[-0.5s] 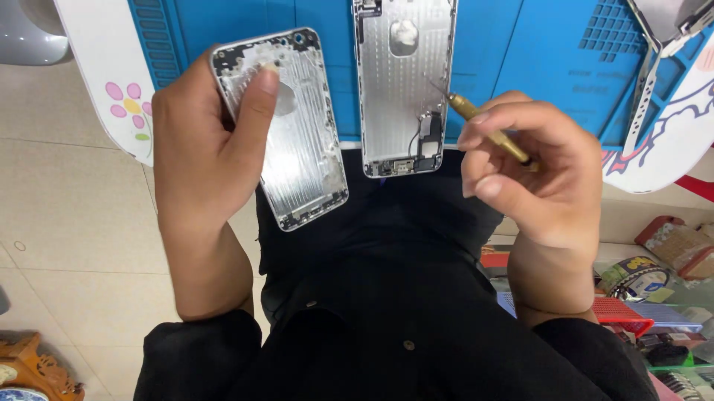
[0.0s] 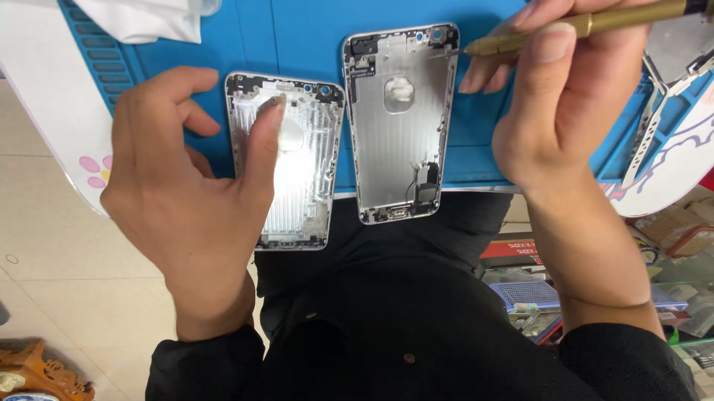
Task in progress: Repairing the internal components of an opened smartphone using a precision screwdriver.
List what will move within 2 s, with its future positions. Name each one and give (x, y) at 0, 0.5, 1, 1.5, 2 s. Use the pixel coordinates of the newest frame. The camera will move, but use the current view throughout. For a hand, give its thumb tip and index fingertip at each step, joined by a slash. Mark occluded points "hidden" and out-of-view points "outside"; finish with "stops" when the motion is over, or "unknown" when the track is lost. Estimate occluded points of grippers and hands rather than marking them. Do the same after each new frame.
empty silver phone back housing: (286, 163) (291, 149) stops
gold precision screwdriver: (580, 26) (547, 42) (532, 44) (526, 82) (507, 90)
left hand: (272, 109)/(211, 93) (374, 167)/(377, 124) (382, 177)/(366, 118) (381, 167)/(363, 112) (374, 176)/(361, 118)
right hand: (551, 40)/(540, 36) (507, 55)/(525, 27) (492, 58)/(512, 26) (454, 85)/(489, 55) (463, 92)/(484, 65)

